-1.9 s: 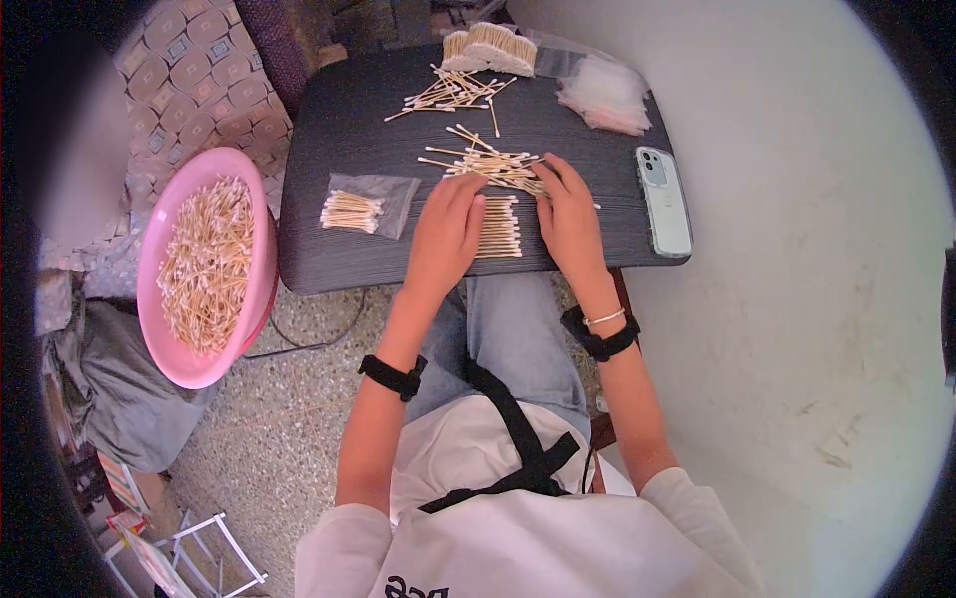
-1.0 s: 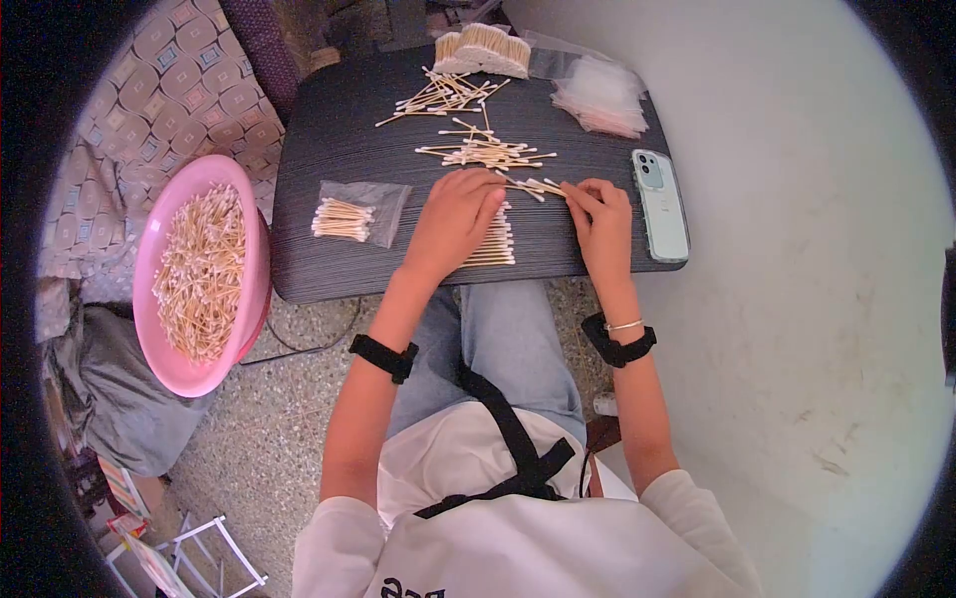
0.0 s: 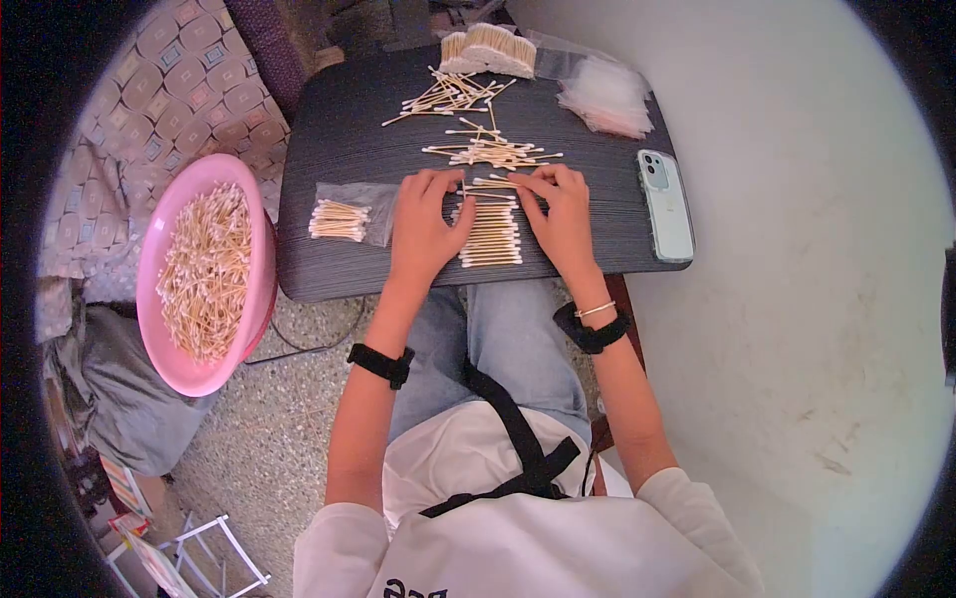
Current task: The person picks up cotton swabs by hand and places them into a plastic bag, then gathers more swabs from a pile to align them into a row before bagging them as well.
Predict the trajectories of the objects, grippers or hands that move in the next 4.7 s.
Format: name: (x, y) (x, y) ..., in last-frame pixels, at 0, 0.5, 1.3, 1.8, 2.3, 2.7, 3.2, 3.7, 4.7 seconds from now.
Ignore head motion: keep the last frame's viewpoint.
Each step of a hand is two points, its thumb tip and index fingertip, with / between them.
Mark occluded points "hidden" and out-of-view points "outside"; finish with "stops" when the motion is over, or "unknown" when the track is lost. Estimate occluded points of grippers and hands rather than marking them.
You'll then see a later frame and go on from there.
small bunch of cotton swabs: hidden hidden hidden hidden (494, 176) (507, 181) stops
left hand: (466, 199)/(460, 178) (459, 191)/(462, 177) (462, 198)/(477, 178) (469, 200)/(481, 179) (468, 189)/(477, 166) (468, 192)/(474, 171) (470, 194)/(474, 180) (492, 207)/(496, 181) (488, 201)/(487, 184)
right hand: (521, 193)/(515, 178) (523, 193)/(515, 179) (521, 193)/(513, 177) (513, 195)/(510, 183) (512, 182)/(510, 176) (524, 178)/(524, 174) (533, 181)/(533, 177) (539, 186)/(529, 173) (537, 197)/(535, 182)

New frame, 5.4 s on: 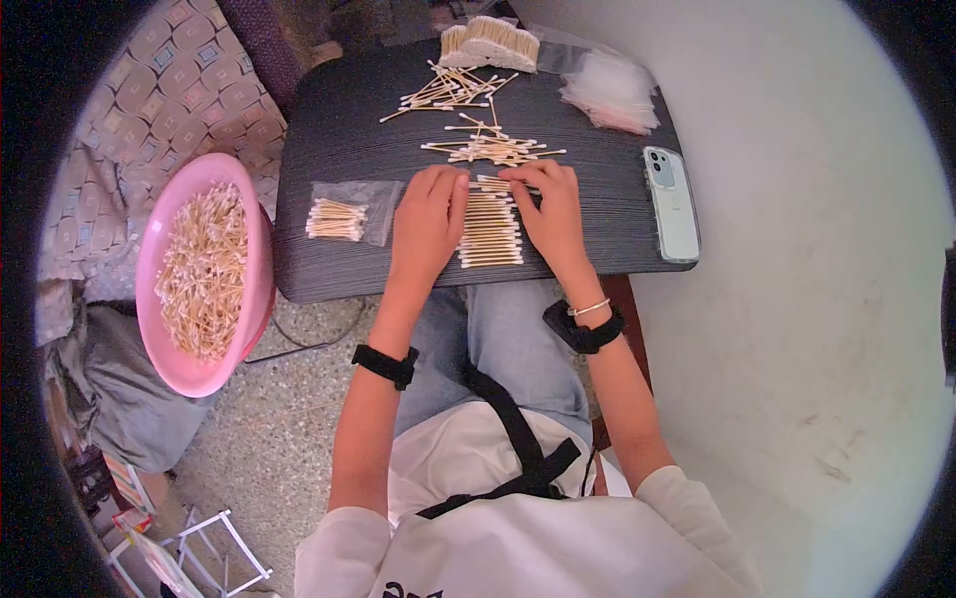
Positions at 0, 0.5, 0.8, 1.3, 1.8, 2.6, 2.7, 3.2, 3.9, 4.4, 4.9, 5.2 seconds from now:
small bunch of cotton swabs: hidden hidden hidden hidden (494, 148) (514, 132) (513, 130) (520, 132) (493, 154) (488, 158) (490, 157) (498, 151)
left hand: (464, 181)/(463, 177) (483, 196)/(482, 163) (474, 178)/(478, 157) (474, 184)/(475, 165) (475, 179)/(475, 167) (485, 168)/(481, 145) (484, 168)/(481, 147) unknown
right hand: (513, 184)/(504, 177) (508, 178)/(495, 169) (499, 178)/(489, 173) (515, 176)/(506, 167) (509, 169)/(506, 148) (531, 150)/(537, 140) (528, 149)/(540, 141) (545, 138)/(555, 136) (500, 158)/(505, 151) (498, 162)/(495, 154) (502, 161)/(501, 155) (512, 150)/(514, 143)

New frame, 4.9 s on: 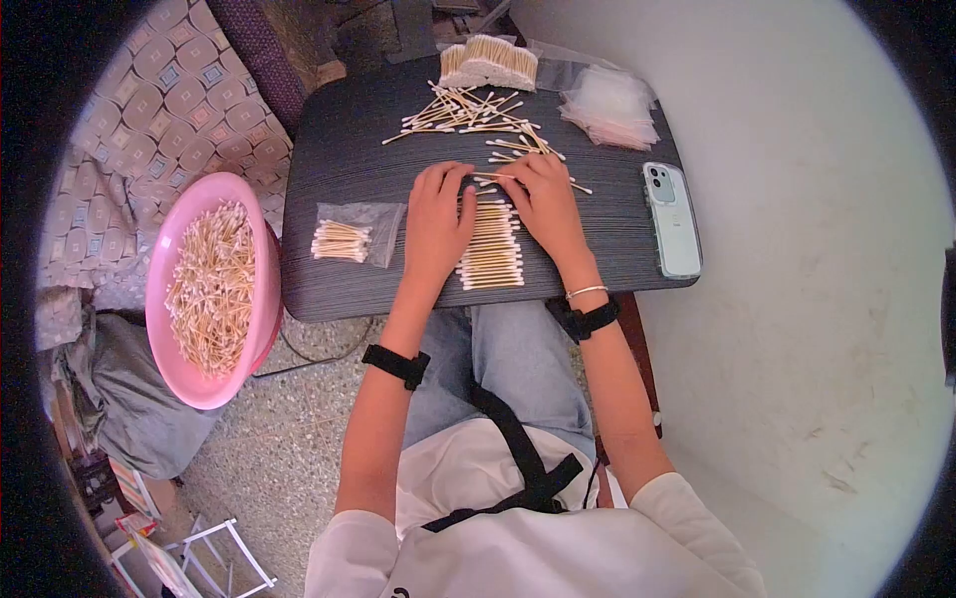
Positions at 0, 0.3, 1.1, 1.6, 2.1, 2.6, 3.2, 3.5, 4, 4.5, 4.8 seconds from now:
small bunch of cotton swabs: hidden hidden hidden hidden hidden hidden (519, 158) (535, 152) (543, 153) (547, 154) (574, 156)
left hand: (470, 191)/(469, 168) (469, 188)/(465, 162) (470, 192)/(466, 166) (469, 190)/(466, 166) (473, 187)/(477, 180) (470, 183)/(476, 176) (477, 187)/(479, 182) stops
right hand: (502, 182)/(501, 176) (512, 171)/(514, 164) (517, 177)/(510, 163) (509, 187)/(495, 178) (519, 189)/(500, 171) (503, 189)/(484, 163) (530, 173)/(534, 155) (552, 164)/(552, 157) (556, 163)/(561, 157) (553, 164)/(562, 159) (580, 149)/(587, 145)

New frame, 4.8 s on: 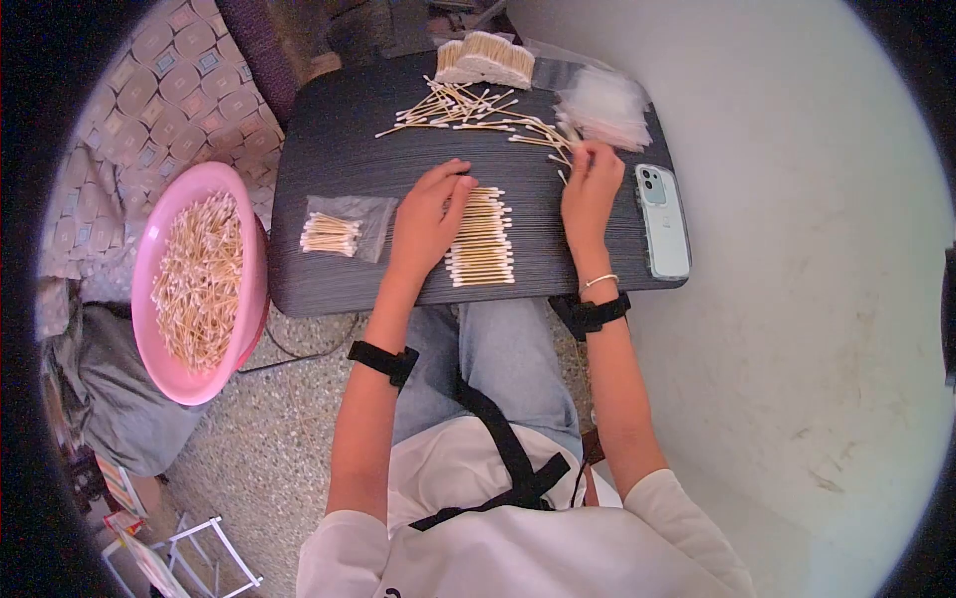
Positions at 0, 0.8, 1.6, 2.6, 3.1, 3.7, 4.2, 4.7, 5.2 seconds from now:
small bunch of cotton swabs: (568, 155) (464, 159) (484, 164) (477, 178) (491, 180) (476, 177) (493, 176) (486, 181) hidden
left hand: (466, 181)/(471, 181) (440, 170)/(433, 146) (441, 173)/(437, 151) (454, 185)/(458, 160) (465, 187)/(468, 175) (466, 180)/(463, 182) (473, 183)/(463, 156) (474, 185)/(476, 159) (477, 185)/(476, 169)
right hand: (574, 149)/(581, 145) (486, 159)/(488, 158) (501, 159)/(506, 155) (497, 185)/(480, 168) (518, 221)/(518, 173) (500, 205)/(494, 174) (524, 194)/(524, 169) (522, 210)/(503, 183) (570, 183)/(583, 159)

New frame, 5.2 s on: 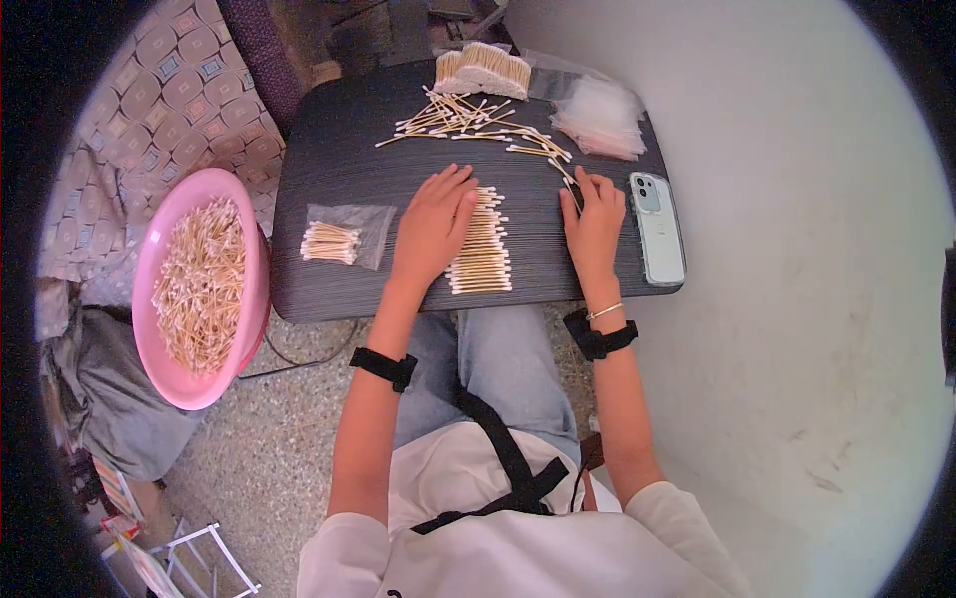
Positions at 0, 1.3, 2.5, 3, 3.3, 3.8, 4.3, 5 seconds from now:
small bunch of cotton swabs: (568, 181) (516, 176) (507, 179) (487, 181) (495, 184) (474, 181) hidden hidden
left hand: (474, 195)/(473, 180) (467, 193)/(463, 169) (478, 197)/(469, 170) (476, 198)/(470, 166) (470, 192)/(466, 163) (447, 175)/(450, 157) (427, 155)/(441, 135) (470, 231)/(453, 186)
right hand: (564, 193)/(578, 169) (536, 178)/(539, 174) (535, 197)/(524, 168) (506, 194)/(482, 168) (531, 186)/(515, 160) (500, 182)/(482, 157) (493, 172)/(483, 146) (489, 244)/(503, 198)

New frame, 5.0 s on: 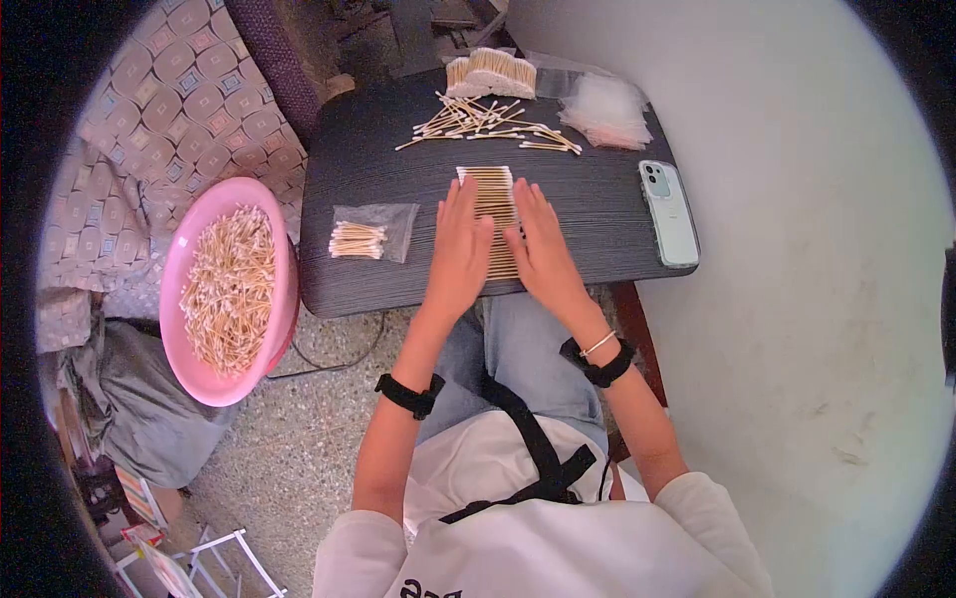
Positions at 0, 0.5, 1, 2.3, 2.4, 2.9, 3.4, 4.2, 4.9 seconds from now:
row of cotton swabs: (490, 223) (494, 222) (492, 216) (492, 219) (493, 219) (495, 229) (498, 264) (493, 279) (494, 284)
left hand: (491, 220)/(472, 180) (507, 242)/(493, 199) (506, 225)/(489, 185) (510, 269)/(470, 219) (507, 269)/(470, 218) (512, 278)/(494, 221) (496, 290)/(495, 237) (479, 279)/(480, 264) (478, 287)/(479, 273)
right hand: (509, 233)/(519, 189) (505, 248)/(507, 202) (502, 228)/(504, 185) (511, 273)/(512, 222) (508, 274)/(510, 225) (502, 279)/(505, 223) (509, 282)/(505, 234) (502, 272)/(503, 262) (504, 281)/(506, 271)

